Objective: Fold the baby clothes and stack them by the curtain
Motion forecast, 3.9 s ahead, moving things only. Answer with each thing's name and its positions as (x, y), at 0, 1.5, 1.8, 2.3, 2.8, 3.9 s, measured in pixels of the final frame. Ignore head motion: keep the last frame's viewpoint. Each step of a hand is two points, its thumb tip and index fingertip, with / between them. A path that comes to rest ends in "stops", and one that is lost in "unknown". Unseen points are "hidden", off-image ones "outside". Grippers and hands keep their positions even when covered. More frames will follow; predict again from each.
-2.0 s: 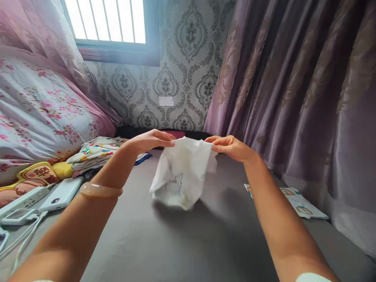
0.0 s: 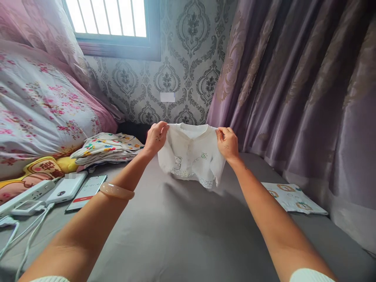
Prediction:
white baby cardigan with bear print: (190, 155) (183, 197) (183, 199) (184, 190) (184, 191) (183, 185)
left hand: (168, 127)/(169, 128) (166, 163)/(166, 164) (167, 163)/(167, 165) (170, 160)/(170, 161) (172, 161)/(171, 163) (166, 164)/(160, 169)
right hand: (217, 129)/(214, 131) (201, 164)/(201, 165) (201, 165)/(200, 167) (198, 162)/(198, 164) (197, 163)/(197, 164) (209, 165)/(210, 171)

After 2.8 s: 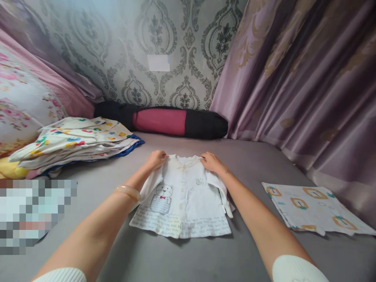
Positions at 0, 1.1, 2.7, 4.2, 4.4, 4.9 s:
white baby cardigan with bear print: (183, 194) (182, 192) (182, 191) (179, 200) (179, 204) (179, 201)
left hand: (167, 157)/(167, 157) (159, 164)/(151, 170) (113, 168)/(119, 161) (145, 215)/(143, 207) (173, 246)/(169, 234) (176, 232)/(173, 236)
right hand: (201, 159)/(200, 159) (217, 164)/(218, 172) (246, 170)/(244, 167) (223, 219)/(226, 221) (195, 240)/(194, 233) (192, 218)/(191, 225)

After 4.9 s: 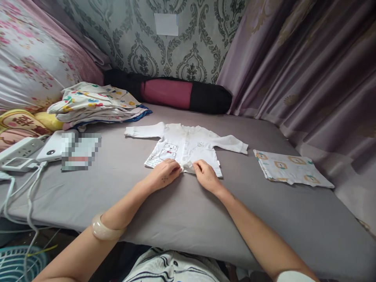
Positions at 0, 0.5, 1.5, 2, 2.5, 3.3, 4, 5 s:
left hand: (182, 169)/(180, 173) (183, 165)/(186, 164) (189, 172)/(189, 160) (188, 171)/(188, 159) (189, 173)/(188, 161) (154, 156)/(153, 156) (150, 155)/(150, 157) (183, 169)/(185, 159)
right hand: (194, 163)/(193, 169) (194, 166)/(189, 168) (193, 131)/(198, 127) (189, 151)/(192, 143) (206, 162)/(211, 151) (166, 145)/(172, 138) (162, 142)/(170, 135) (187, 163)/(189, 153)

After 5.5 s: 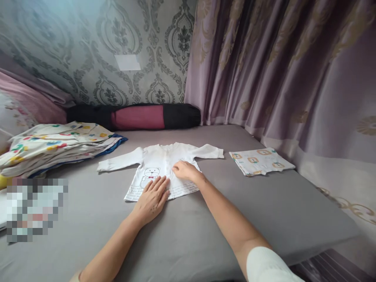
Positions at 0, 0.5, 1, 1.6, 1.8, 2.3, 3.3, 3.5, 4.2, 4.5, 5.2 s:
left hand: (168, 193)/(170, 181) (169, 193)/(170, 181) (175, 167)/(176, 168) (179, 152)/(180, 148) (182, 152)/(183, 150) (192, 155)/(190, 148) (158, 159)/(161, 154) (157, 160)/(160, 153) (156, 162)/(156, 147) (157, 162)/(160, 153) (159, 161)/(159, 153)

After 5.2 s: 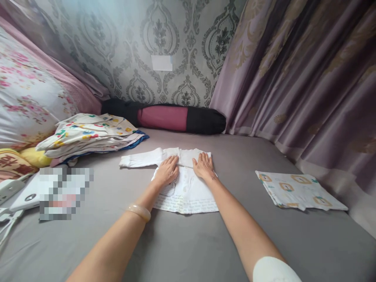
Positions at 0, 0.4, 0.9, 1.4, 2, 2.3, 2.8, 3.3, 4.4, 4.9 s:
right hand: (194, 159)/(201, 154) (211, 153)/(209, 152) (210, 155)/(211, 155) (211, 155)/(209, 153) (190, 156)/(195, 150) (197, 156)/(201, 150) (194, 156)/(197, 150) (190, 157)/(193, 150) (190, 157)/(190, 154) (189, 150)/(188, 151)

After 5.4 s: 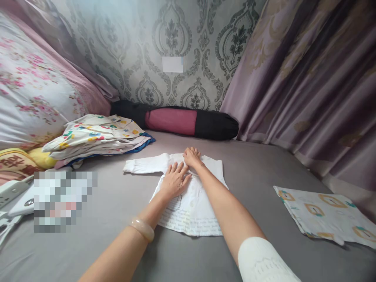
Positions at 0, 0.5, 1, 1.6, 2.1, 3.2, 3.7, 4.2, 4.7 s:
white baby cardigan with bear print: (192, 192) (192, 192) (192, 192) (192, 192) (193, 191) (193, 190) (192, 198) (193, 201) (194, 193)
left hand: (190, 177)/(188, 167) (189, 176)/(188, 167) (190, 177)/(190, 168) (186, 173)/(187, 164) (141, 168)/(146, 158) (131, 163)/(131, 161) (148, 140)/(148, 140) (178, 149)/(176, 151) (184, 169)/(186, 164)
right hand: (185, 154)/(185, 153) (185, 152)/(183, 152) (202, 161)/(203, 155) (197, 165)/(200, 158) (179, 171)/(183, 162) (170, 167)/(171, 161) (165, 165)/(170, 159) (195, 158)/(189, 156) (204, 162)/(199, 162)

